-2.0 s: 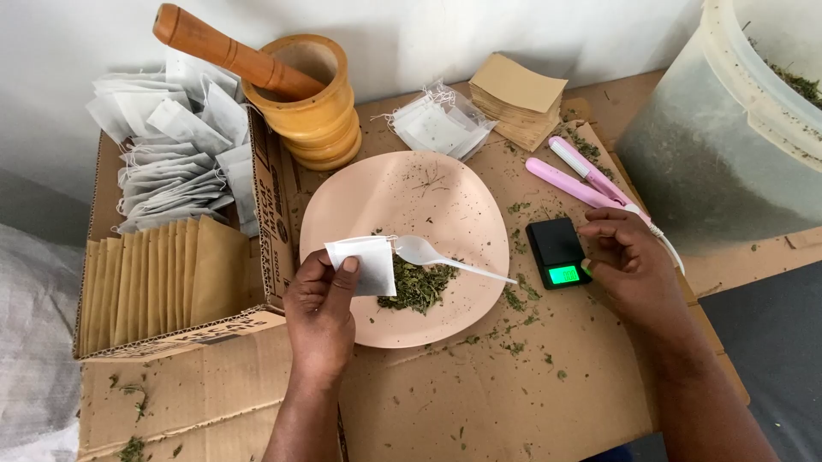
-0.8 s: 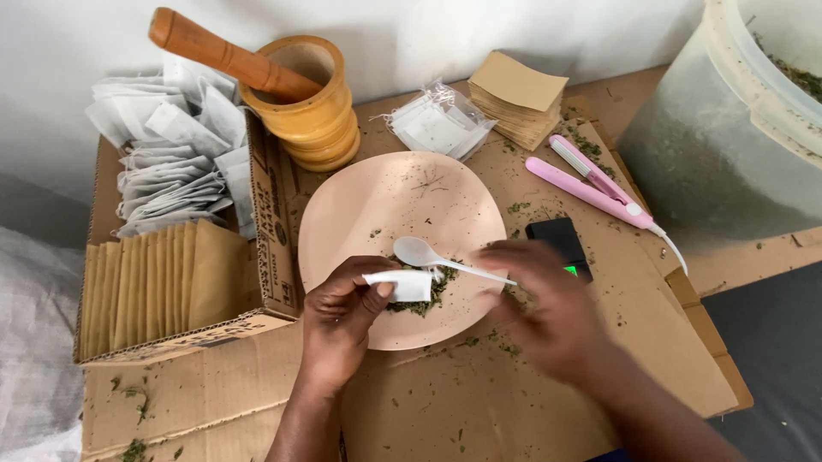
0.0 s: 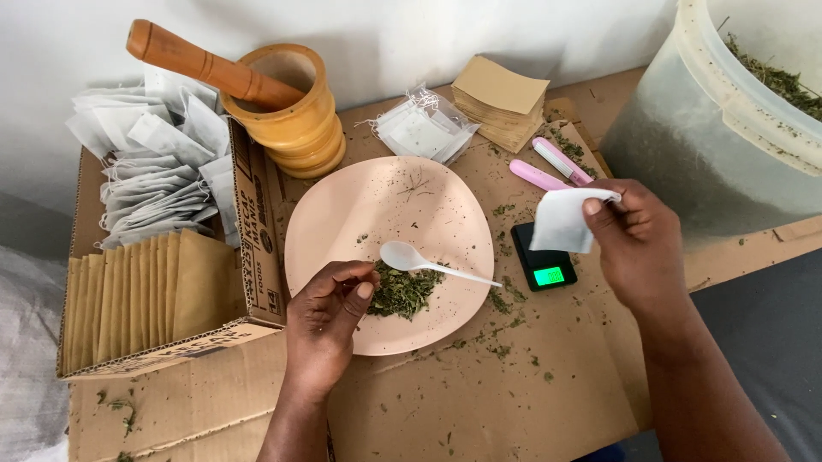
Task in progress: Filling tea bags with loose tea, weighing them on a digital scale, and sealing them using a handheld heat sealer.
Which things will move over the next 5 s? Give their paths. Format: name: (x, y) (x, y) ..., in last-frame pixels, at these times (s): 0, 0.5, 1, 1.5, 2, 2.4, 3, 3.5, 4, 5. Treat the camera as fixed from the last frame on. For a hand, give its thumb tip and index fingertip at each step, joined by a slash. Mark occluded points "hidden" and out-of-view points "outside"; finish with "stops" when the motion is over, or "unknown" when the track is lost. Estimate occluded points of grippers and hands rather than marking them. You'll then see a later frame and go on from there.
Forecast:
white filled tea bag: (565, 219) (553, 231) (544, 232) stops
right hand: (590, 203)/(584, 188) (568, 212)/(564, 216) (556, 218)/(556, 203) (573, 209)/(572, 196) (583, 210)/(576, 196) (582, 210)/(578, 197) (583, 211)/(578, 197) (601, 196)/(596, 181) (606, 194)/(598, 179) (532, 204)/(531, 204)

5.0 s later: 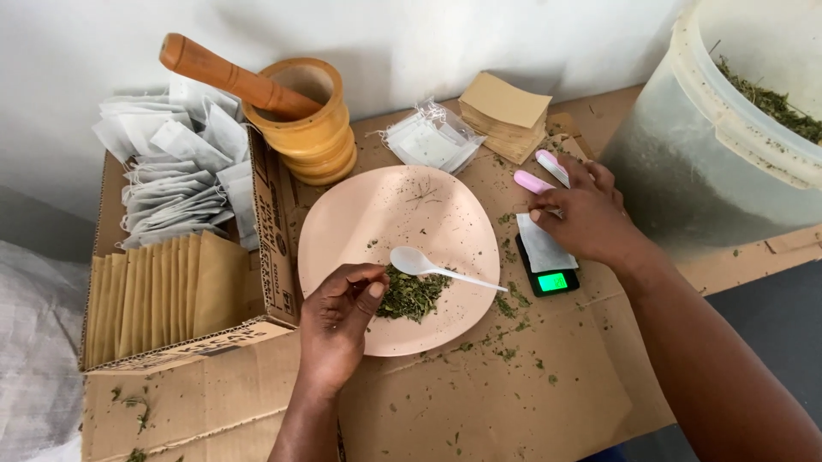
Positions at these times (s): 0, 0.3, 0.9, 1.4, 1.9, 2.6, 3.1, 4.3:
white filled tea bag: (545, 244) (544, 244) (394, 290) (389, 284) (393, 292) (399, 312) stops
pink handheld heat sealer: (545, 177) (545, 177) (545, 177) (560, 193) (539, 206) (424, 295) (417, 297) (412, 295)
left hand: (381, 287)/(384, 270) (385, 289)/(386, 273) (394, 292)/(398, 292) (380, 286)/(387, 273) (379, 287)/(387, 277) (391, 296)/(399, 277) stops
right hand: (535, 213)/(533, 213) (544, 214)/(543, 219) (395, 262)/(395, 263) (569, 215)/(579, 177) (562, 249)/(566, 186) (460, 321)/(454, 266) (456, 321)/(448, 272) (451, 317)/(446, 273)

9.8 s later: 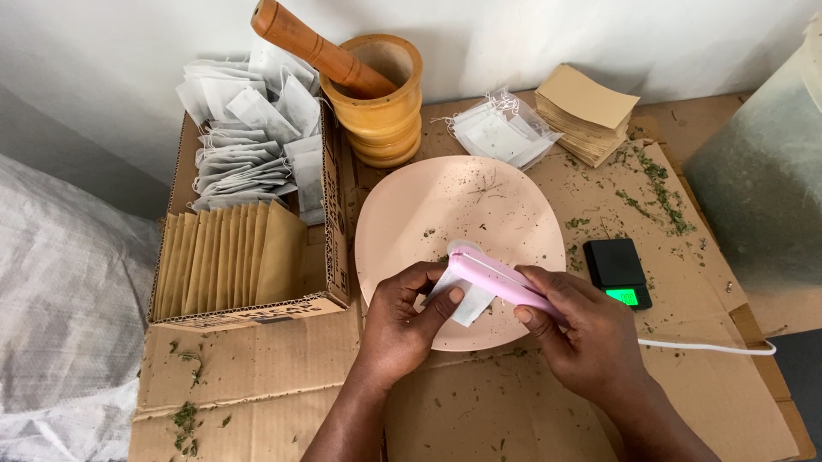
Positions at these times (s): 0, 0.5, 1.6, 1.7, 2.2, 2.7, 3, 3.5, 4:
pink handheld heat sealer: (506, 284) (506, 283) (506, 284) (506, 283) (540, 254) (625, 208) (621, 204) (652, 211) (652, 211)
left hand: (462, 289)/(465, 281) (461, 290)/(464, 277) (461, 289)/(465, 279) (460, 289)/(464, 279) (453, 281)/(458, 276) (452, 281)/(457, 276) (452, 282)/(457, 277) (450, 281)/(455, 277) (447, 299)/(452, 288)
right hand: (523, 311)/(526, 268) (524, 312)/(524, 270) (523, 312)/(526, 269) (523, 312)/(524, 270) (547, 297)/(555, 245) (626, 222)/(647, 199) (624, 217)/(637, 208) (599, 252)/(593, 230) (468, 305)/(465, 273)

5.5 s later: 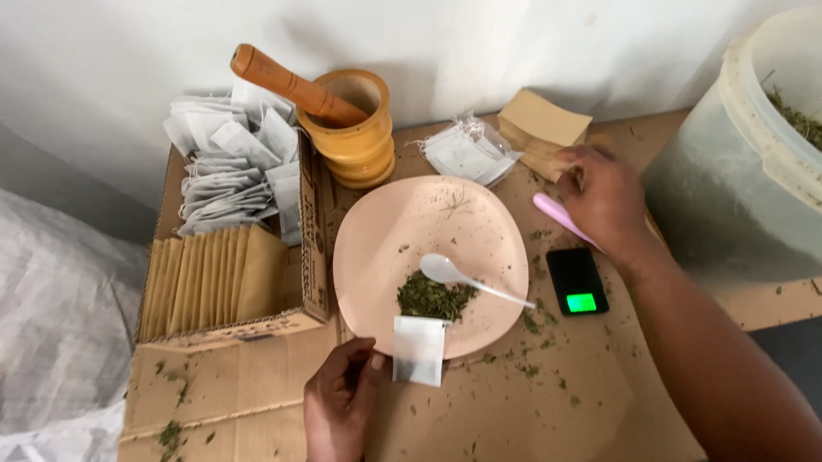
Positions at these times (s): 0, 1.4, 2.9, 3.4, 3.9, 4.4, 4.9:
brown paper pouch: (545, 118) (534, 114) (398, 231) (390, 226) (406, 222) (428, 238) (424, 221)
left hand: (376, 361)/(374, 341) (377, 359)/(376, 345) (388, 248)/(382, 246) (403, 254)/(412, 254) (431, 268)/(420, 240) (436, 275)/(426, 237) (436, 268)/(427, 236)
right hand: (566, 177)/(562, 158) (572, 129)/(563, 124) (449, 228)/(442, 206) (445, 243)/(461, 204) (434, 254)/(458, 205) (431, 259)/(451, 229) (432, 255)/(450, 220)

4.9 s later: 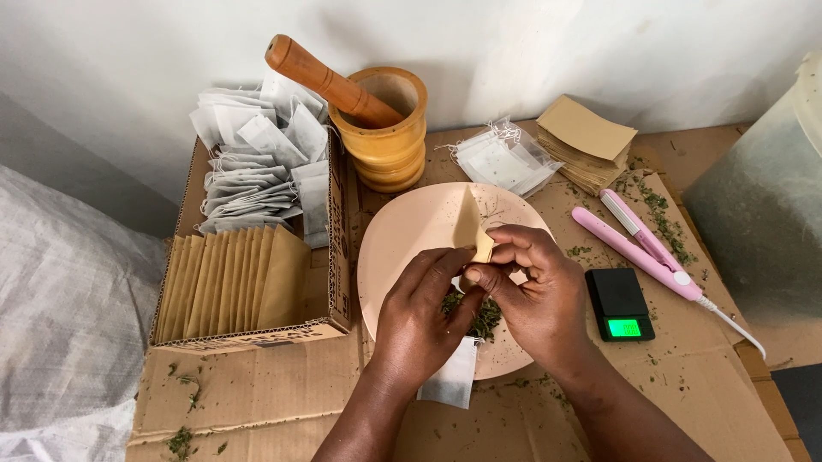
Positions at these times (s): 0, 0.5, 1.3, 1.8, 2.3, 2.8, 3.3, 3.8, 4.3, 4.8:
brown paper pouch: (473, 234) (479, 243) (479, 244) (480, 244) (480, 246) (481, 245) (479, 240) (467, 226) (445, 256) (439, 255)
left hand: (477, 284)/(472, 249) (474, 289)/(469, 247) (474, 290)/(466, 246) (474, 292)/(468, 249) (473, 290)/(469, 248) (474, 288)/(472, 251) (466, 281)/(466, 264) (465, 282)/(462, 252) (427, 256)/(410, 227) (429, 254)/(425, 236)
right hand: (473, 269)/(495, 233) (468, 274)/(488, 229) (479, 266)/(488, 237) (481, 264)/(487, 236) (479, 265)/(486, 237) (479, 266)/(487, 240) (479, 264)/(483, 241) (490, 276)/(491, 240) (505, 268)/(523, 248) (509, 254)/(502, 240)

